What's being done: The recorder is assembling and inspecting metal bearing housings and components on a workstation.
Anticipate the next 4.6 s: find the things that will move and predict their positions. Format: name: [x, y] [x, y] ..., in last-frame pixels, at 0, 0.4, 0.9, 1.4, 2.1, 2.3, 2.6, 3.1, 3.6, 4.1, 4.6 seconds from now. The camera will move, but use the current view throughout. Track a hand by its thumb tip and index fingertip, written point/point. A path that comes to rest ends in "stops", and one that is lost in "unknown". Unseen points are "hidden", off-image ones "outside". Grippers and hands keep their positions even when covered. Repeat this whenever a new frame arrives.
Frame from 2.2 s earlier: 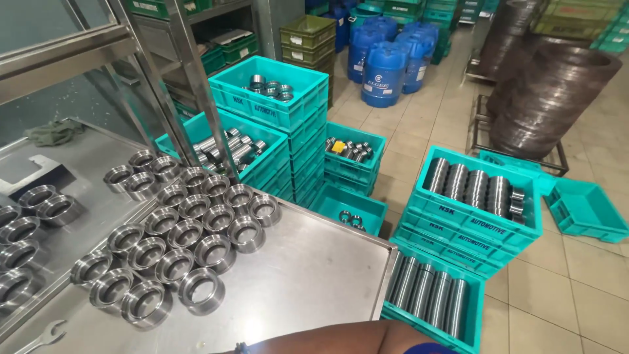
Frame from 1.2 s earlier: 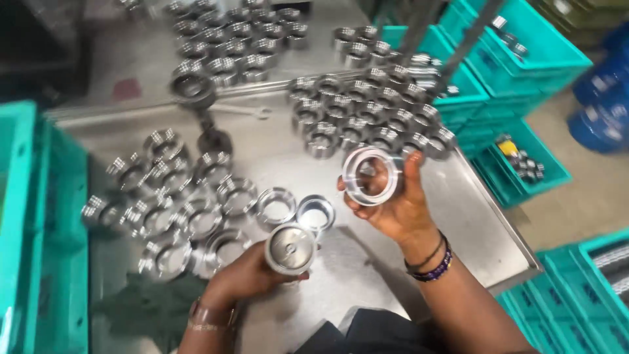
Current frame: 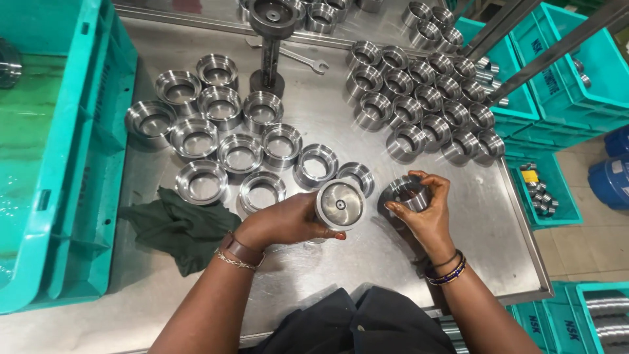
silver-headed plug gauge: [340, 205] [338, 206] [337, 204] [337, 213] [336, 208] [341, 203] [334, 220] stops
steel bearing ring: [404, 199] [396, 210] [372, 202] [336, 212] [357, 198] [399, 148] [390, 157] [349, 170] [327, 188] [327, 188] hidden
steel bearing ring: hidden hidden hidden hidden hidden hidden hidden outside outside outside [364, 189]
steel bearing ring: [355, 179] [355, 179] [355, 179] [355, 179] [355, 179] [355, 179] [355, 179] [334, 143] [314, 146] stops
left hand: [342, 240]/[342, 202] [340, 240]/[341, 203] [338, 240]/[341, 210] [335, 239]/[342, 208] [340, 241]/[348, 212] [322, 230]/[332, 194] [204, 137]/[207, 104] outside [9, 69]/outside outside [325, 220]/[358, 197]
right hand: [388, 205]/[421, 180] [384, 228]/[400, 182] [366, 235]/[347, 168] [337, 254]/[302, 193] [359, 239]/[336, 164] [384, 184]/[398, 118] [371, 165]/[400, 138] [339, 163]/[352, 146] [338, 150]/[348, 126] [373, 165]/[377, 147] [347, 235]/[328, 143]

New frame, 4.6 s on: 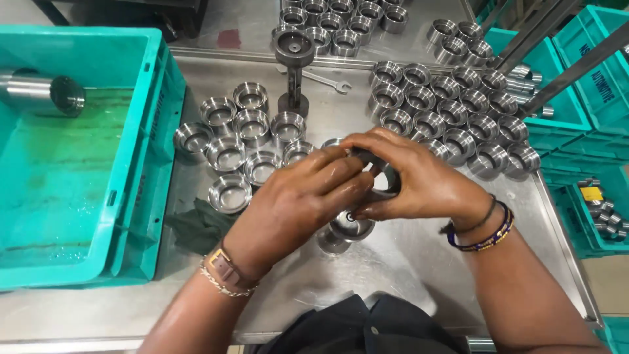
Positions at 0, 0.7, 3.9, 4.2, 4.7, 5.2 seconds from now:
silver-headed plug gauge: [351, 220] [351, 214] hidden [385, 205] [371, 212] [368, 224]
steel bearing ring: [374, 175] [347, 214] hidden [374, 166] stops
steel bearing ring: hidden hidden [350, 170] [391, 201] [372, 211] [369, 223]
left hand: [340, 200]/[366, 179] [342, 234]/[338, 215] [402, 182]/[436, 143] [331, 224]/[345, 187] [361, 229]/[365, 203] [358, 239]/[362, 203]
right hand: [361, 218]/[343, 138] [338, 248]/[323, 187] [360, 194]/[356, 145] [390, 233]/[378, 171] [362, 246]/[346, 188] [365, 258]/[343, 200]

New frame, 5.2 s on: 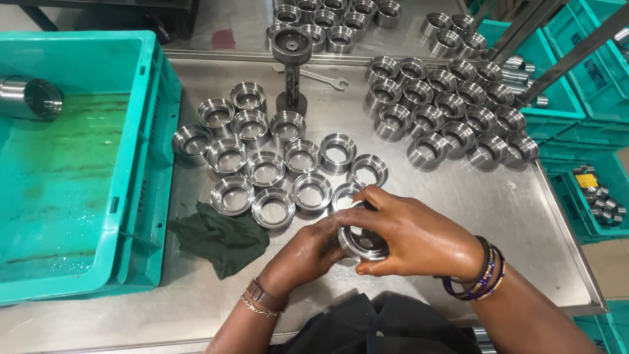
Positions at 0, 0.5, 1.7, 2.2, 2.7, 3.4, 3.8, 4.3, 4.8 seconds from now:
silver-headed plug gauge: [363, 238] [359, 243] [361, 250] [361, 250] [361, 250] [361, 250] [358, 251] [360, 249] [367, 256]
steel bearing ring: [347, 198] [347, 198] [347, 198] [326, 210] [298, 214] stops
steel bearing ring: [368, 172] [368, 172] [368, 172] [339, 160] [320, 147] [310, 152] stops
steel bearing ring: [364, 237] [361, 243] [383, 210] [357, 193] [338, 179] [326, 184] stops
steel bearing ring: [41, 100] [41, 100] [11, 90] [28, 59] [53, 17] [368, 237] [351, 259] [354, 257] [350, 269]
left hand: [353, 252]/[356, 214] [346, 260]/[354, 224] [40, 104]/outside unknown
right hand: [361, 275]/[335, 215] [358, 279]/[331, 223] [373, 228]/[395, 196] [346, 224]/[346, 163] [338, 214]/[327, 140] [364, 275]/[345, 204] [343, 292]/[330, 232] [347, 291]/[330, 229] [353, 300]/[336, 240]

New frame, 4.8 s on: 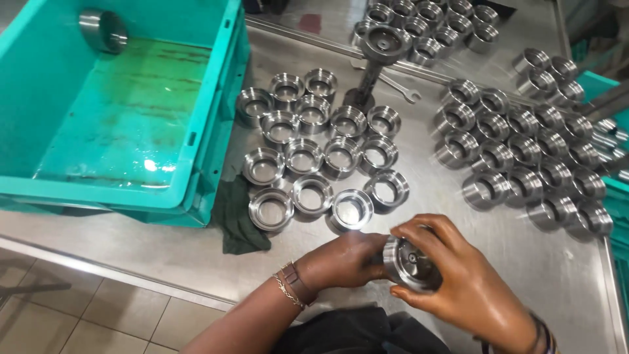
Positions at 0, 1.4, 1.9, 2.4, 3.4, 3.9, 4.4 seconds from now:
silver-headed plug gauge: [411, 260] hidden [404, 249] [400, 241] [395, 229] [413, 227] [436, 260]
steel bearing ring: [411, 262] [411, 215] [415, 209] stops
steel bearing ring: [103, 31] [99, 26] [232, 3] [420, 284] [387, 247] [383, 256] hidden
left hand: [393, 278]/[397, 247] [96, 13]/outside [218, 32]/outside [392, 275]/[414, 263] [390, 250]/[394, 209] [392, 253]/[396, 211] [317, 332]/[304, 316]
right hand: [395, 295]/[394, 234] [415, 221]/[427, 204] [487, 195]/[496, 161] [397, 290]/[389, 213] [385, 269]/[382, 211] [399, 267]/[387, 210] unknown

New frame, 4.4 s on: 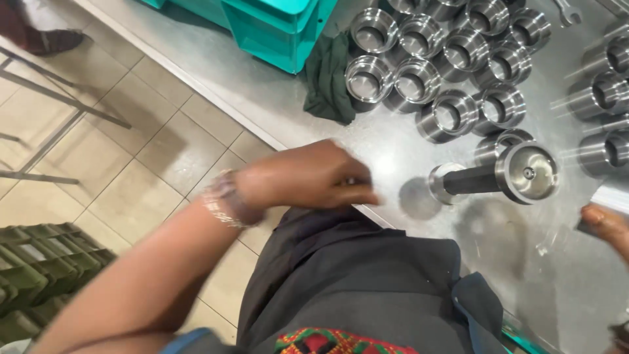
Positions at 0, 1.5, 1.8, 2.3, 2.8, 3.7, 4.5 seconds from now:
teal plastic crate: [255, 22] outside outside outside stops
dark green cloth: [327, 84] [327, 84] [327, 84] [340, 93] [278, 82] stops
steel bearing ring: [452, 113] [452, 113] [452, 113] [452, 113] [452, 113] [418, 111] [415, 48]
steel bearing ring: [509, 63] [509, 63] [509, 63] [509, 63] [509, 63] [462, 81] [438, 20]
steel bearing ring: hidden [550, 216] [559, 211] [569, 220] [564, 224] [554, 224] [551, 223]
steel bearing ring: [486, 17] [486, 17] [486, 17] [486, 17] [486, 17] [486, 17] [481, 40]
steel bearing ring: [396, 11] [396, 11] [396, 11] [396, 11] [396, 11] [396, 11] outside
steel bearing ring: [420, 36] [420, 36] [420, 36] [420, 36] [420, 36] [378, 47] [340, 10]
steel bearing ring: [464, 51] [464, 51] [464, 51] [464, 51] [464, 51] [417, 53] [380, 9]
steel bearing ring: [374, 31] [374, 31] [374, 31] [374, 31] [369, 53] [304, 30] [304, 30]
steel bearing ring: [369, 79] [369, 79] [369, 79] [369, 79] [330, 82] [318, 72] [318, 72]
steel bearing ring: [416, 82] [416, 82] [416, 82] [416, 82] [416, 82] [362, 79] [348, 64]
left hand: [379, 207]/[364, 196] [379, 20]/outside outside [346, 100]/[373, 68] [404, 103]/[448, 62] [454, 99]/[459, 68] [493, 61]/[501, 32]

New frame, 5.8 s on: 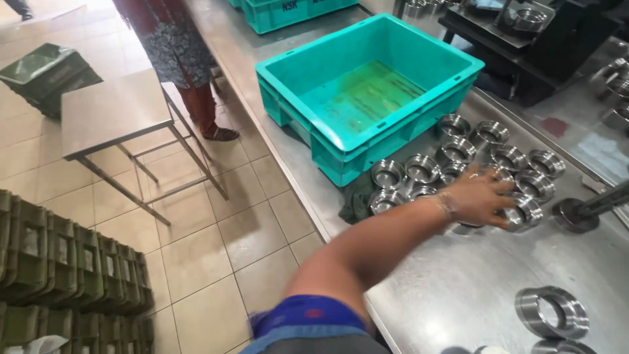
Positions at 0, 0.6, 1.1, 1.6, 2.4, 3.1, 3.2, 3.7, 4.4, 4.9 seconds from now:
silver-headed plug gauge: outside outside outside outside outside [410, 233] [404, 218] [413, 187] stops
dark plug gauge: outside outside outside outside outside [608, 301] [605, 294] [558, 285] [609, 295] [624, 333]
steel bearing ring: [552, 315] [552, 315] [547, 298] [495, 234] [480, 226] stops
steel bearing ring: [565, 348] [565, 348] outside [469, 265] [444, 228] stops
steel bearing ring: hidden outside outside outside [522, 250] [522, 250] [522, 250] [522, 250] outside outside
steel bearing ring: [423, 194] [445, 185] [449, 180] stops
left hand: [507, 230]/[516, 203] [445, 210]/[445, 192] outside/[583, 342] [462, 269]/[499, 265] outside [406, 255]/[428, 226] [400, 240]/[423, 210] [419, 223]/[449, 192] [573, 311]/[593, 297] [575, 320]/[599, 303]
right hand: outside/[586, 348] outside outside outside [594, 178]/[625, 150] [573, 297]/[595, 279] [558, 288]/[596, 270] [576, 264]/[573, 253] outside outside

